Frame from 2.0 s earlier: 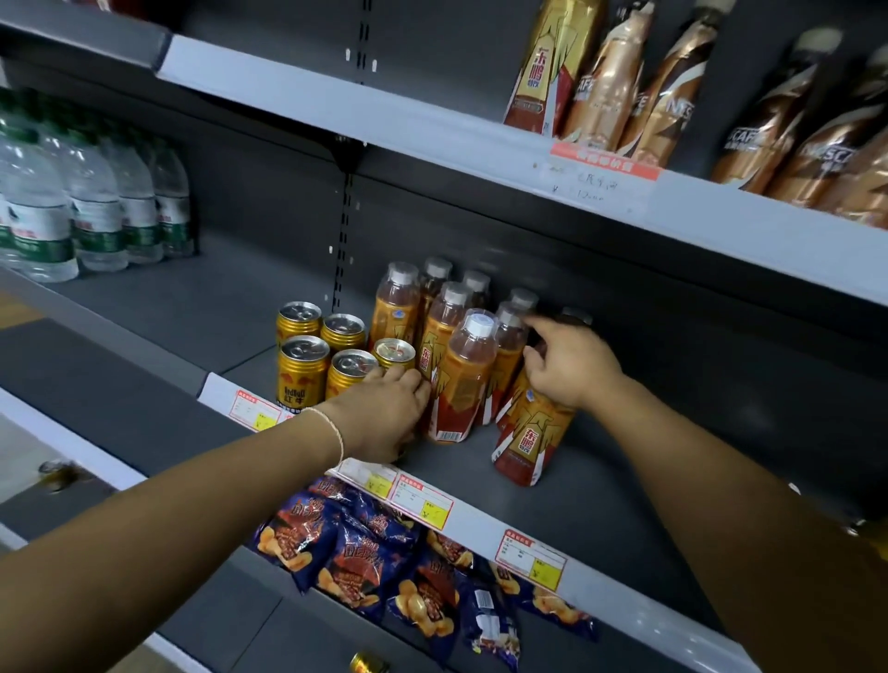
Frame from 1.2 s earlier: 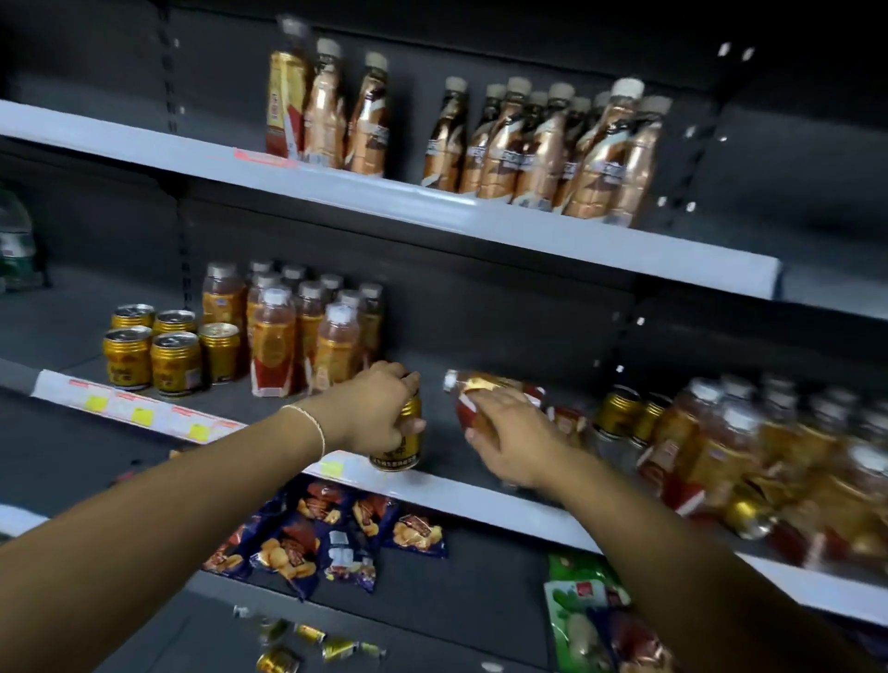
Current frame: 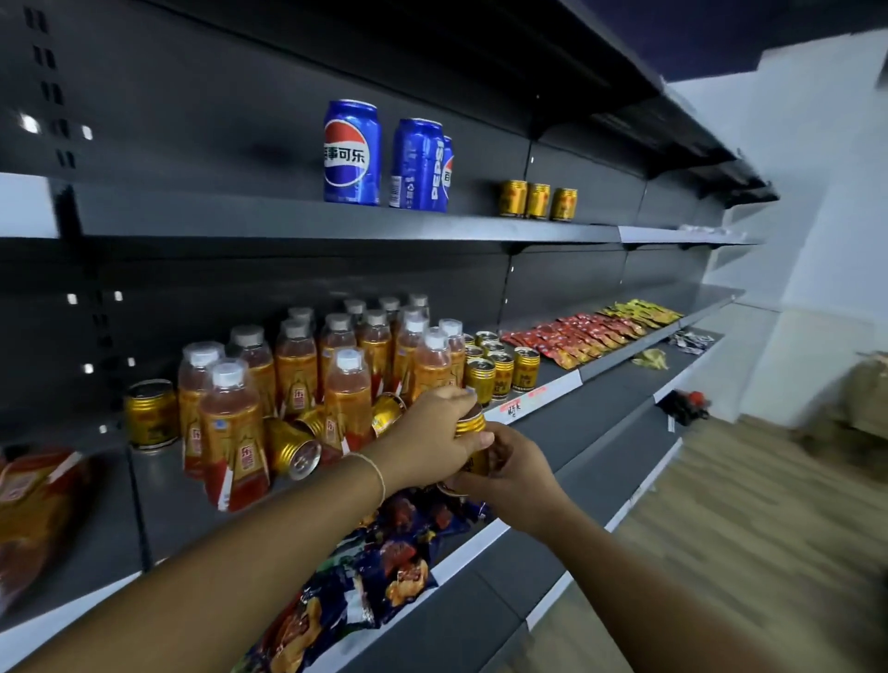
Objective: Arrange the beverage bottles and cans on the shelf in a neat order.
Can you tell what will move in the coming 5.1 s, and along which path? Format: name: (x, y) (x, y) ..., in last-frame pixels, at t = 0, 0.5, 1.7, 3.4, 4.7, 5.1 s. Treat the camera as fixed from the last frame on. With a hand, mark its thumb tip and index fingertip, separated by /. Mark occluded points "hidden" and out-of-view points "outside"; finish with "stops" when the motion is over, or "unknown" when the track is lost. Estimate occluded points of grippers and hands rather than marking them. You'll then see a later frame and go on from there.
small gold can: (472, 438) (489, 383) (453, 327) hidden hidden hidden
amber energy drink bottle: (418, 311) (418, 311) (418, 311) (418, 318) (453, 373) (281, 448)
left hand: (490, 431)/(473, 385) (483, 369)/(487, 355) (464, 336)/(458, 334) (462, 320)/(444, 317) (412, 357)/(412, 343) (280, 517)/(257, 466)
right hand: (452, 484)/(463, 445) (462, 412)/(483, 372) (447, 339)/(454, 312) (417, 322)/(415, 317) (427, 364)/(426, 324) (228, 444)/(259, 369)

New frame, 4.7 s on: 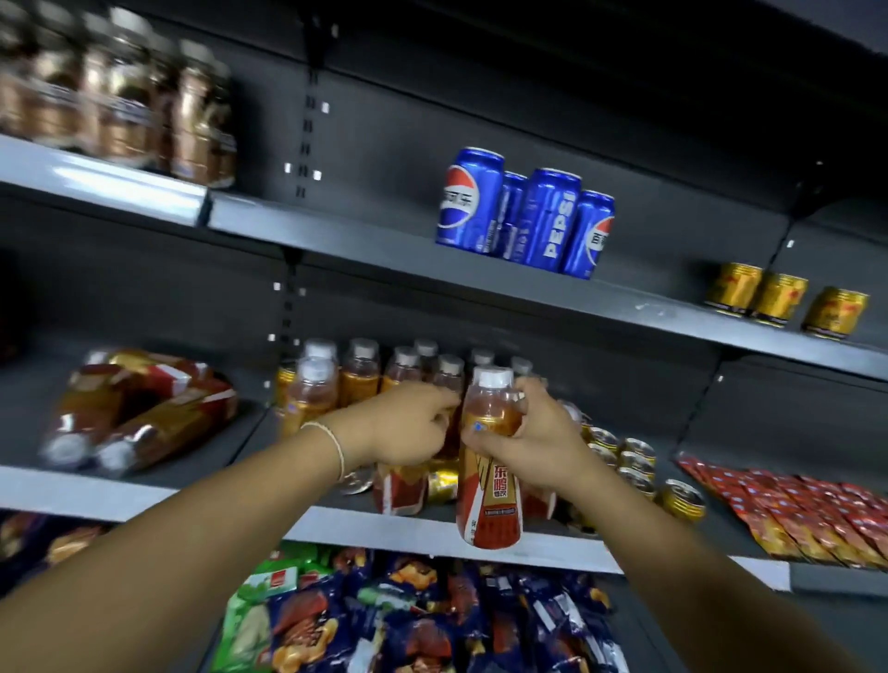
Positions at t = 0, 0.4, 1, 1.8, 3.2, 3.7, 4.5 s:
amber energy drink bottle: (490, 458) (241, 441) outside outside outside outside outside
left hand: (448, 417)/(466, 405) (216, 503)/(242, 449) outside outside outside outside outside
right hand: (463, 433)/(496, 391) (208, 414)/(273, 364) outside outside outside outside outside

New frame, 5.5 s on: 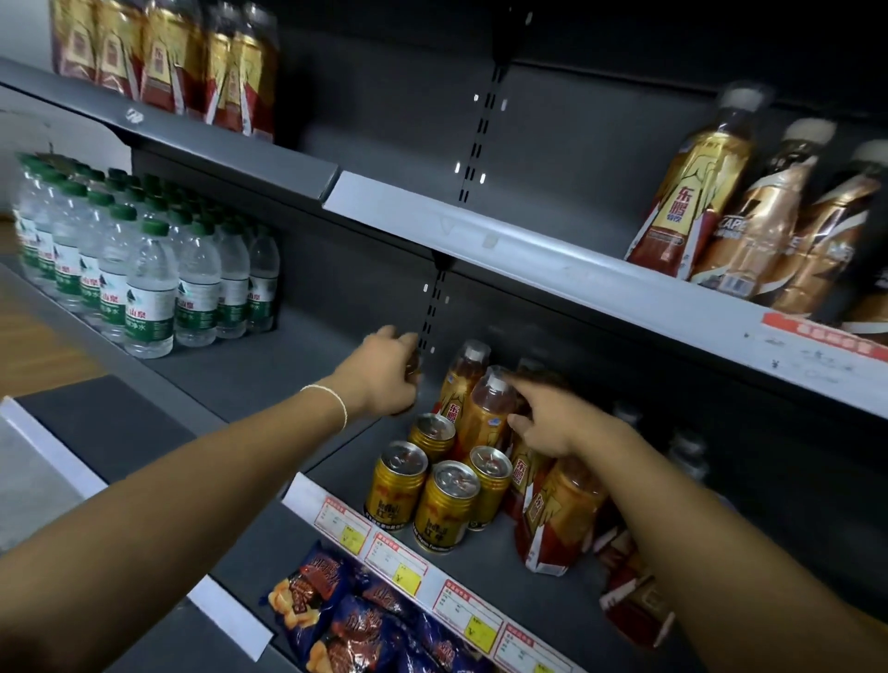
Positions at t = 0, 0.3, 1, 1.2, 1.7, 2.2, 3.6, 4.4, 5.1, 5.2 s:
small gold can: (412, 368) (495, 416) outside hidden hidden hidden hidden hidden hidden hidden
left hand: (415, 377)/(412, 350) (506, 403)/(495, 352) outside unknown
right hand: (508, 416)/(504, 368) (567, 427)/(567, 385) outside unknown

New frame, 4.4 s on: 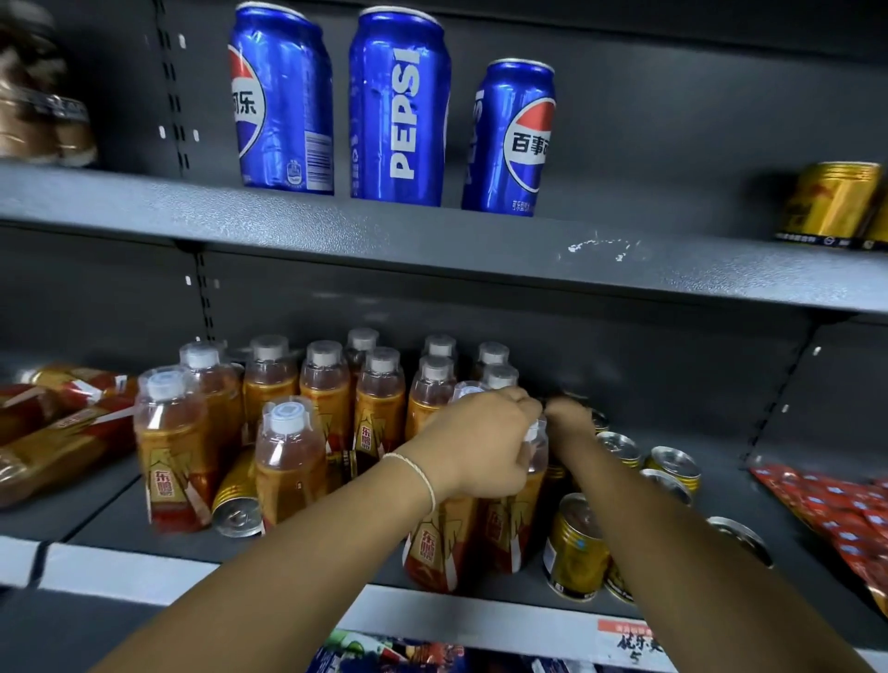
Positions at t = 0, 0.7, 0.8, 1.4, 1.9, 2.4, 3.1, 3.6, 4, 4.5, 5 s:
amber energy drink bottle: (516, 500) (516, 500) (516, 500) (509, 506) (525, 472) (317, 561) outside outside outside outside outside
left hand: (524, 443)/(534, 411) (524, 438)/(533, 414) (526, 438)/(535, 412) (521, 417)/(523, 414) (447, 426)/(467, 377) (252, 529)/(297, 479) outside outside outside outside outside
right hand: (537, 413)/(542, 417) (535, 412)/(542, 424) (536, 396)/(536, 410) (502, 501)/(514, 428) (505, 453)/(540, 401) (299, 496)/(326, 464) outside outside outside outside outside

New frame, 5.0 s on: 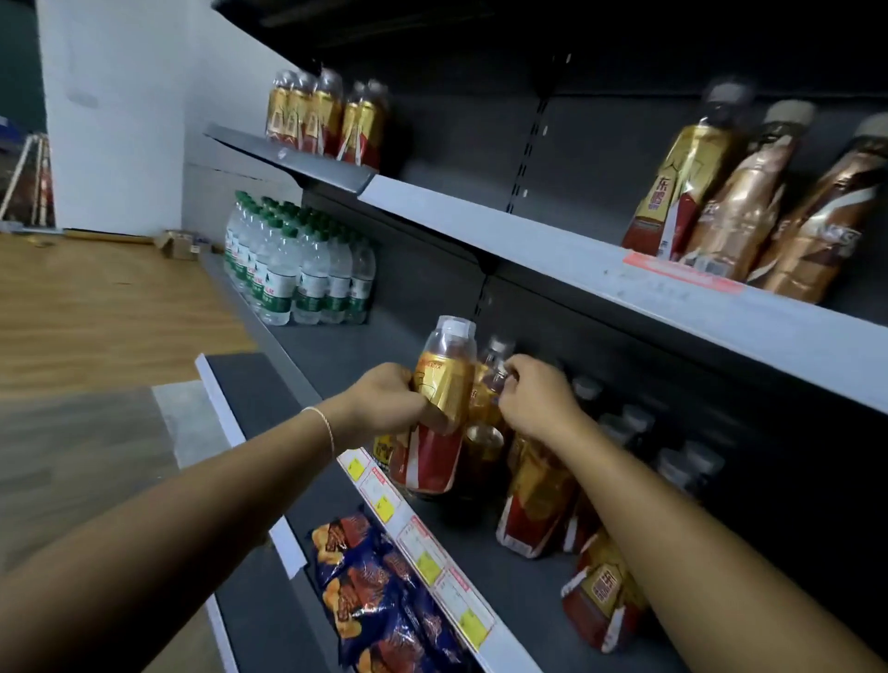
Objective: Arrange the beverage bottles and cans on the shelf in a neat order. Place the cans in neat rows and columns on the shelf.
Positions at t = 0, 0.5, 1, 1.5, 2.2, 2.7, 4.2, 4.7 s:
small gold can: (384, 448) (384, 448) (384, 448) (384, 448) (398, 431) (401, 427) hidden hidden
amber energy drink bottle: (437, 407) (419, 323) (447, 336) (444, 362) (431, 357) (431, 357) hidden hidden
left hand: (449, 430)/(437, 419) (427, 346)/(423, 331) (450, 358)/(440, 354) (459, 383)/(442, 369) (423, 405)/(426, 388) (416, 431)/(412, 402) unknown
right hand: (510, 383)/(500, 376) (481, 373)/(482, 377) (474, 381)/(483, 371) (476, 385)/(485, 370) (471, 387)/(492, 366) (474, 386)/(492, 368) unknown

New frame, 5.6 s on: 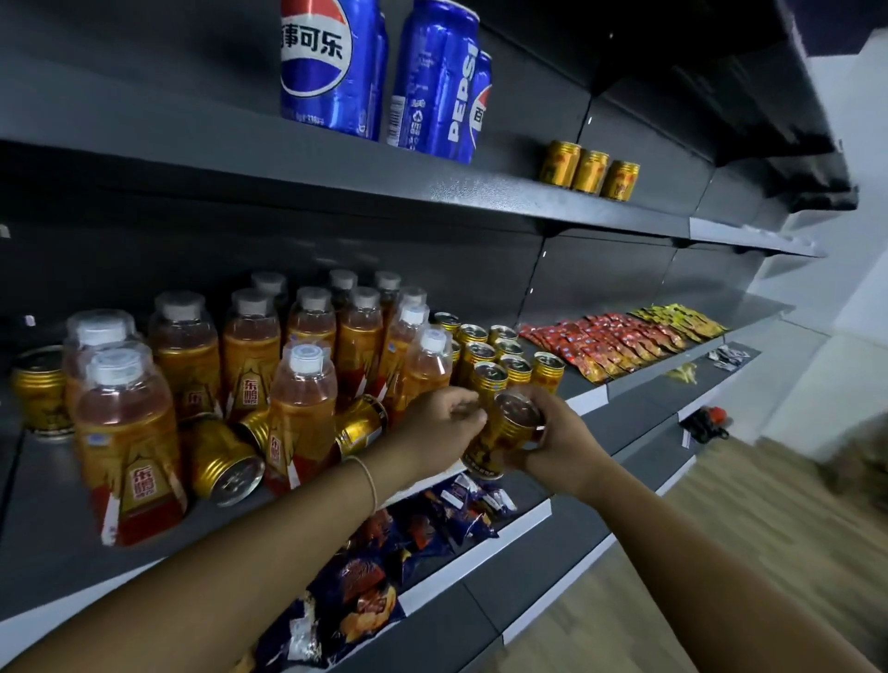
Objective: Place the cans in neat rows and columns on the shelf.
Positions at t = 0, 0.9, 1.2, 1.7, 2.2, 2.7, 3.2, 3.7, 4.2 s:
small gold can: (502, 434) (452, 376) (443, 381) (452, 382) hidden hidden hidden hidden hidden
amber energy drink bottle: (423, 375) (423, 375) (423, 375) (423, 375) (451, 389) (439, 395) (390, 416) outside hidden
left hand: (483, 413)/(477, 392) (446, 389)/(452, 380) (444, 383)/(448, 376) (441, 388)/(447, 384) (410, 417)/(412, 402) (392, 436)/(381, 408) (281, 503)/(285, 485) outside unknown
right hand: (496, 464)/(501, 399) (448, 390)/(446, 349) (441, 395)/(442, 356) (444, 358)/(444, 358) (450, 344)/(433, 317) (414, 394)/(425, 332) (340, 401)/(375, 306) outside unknown

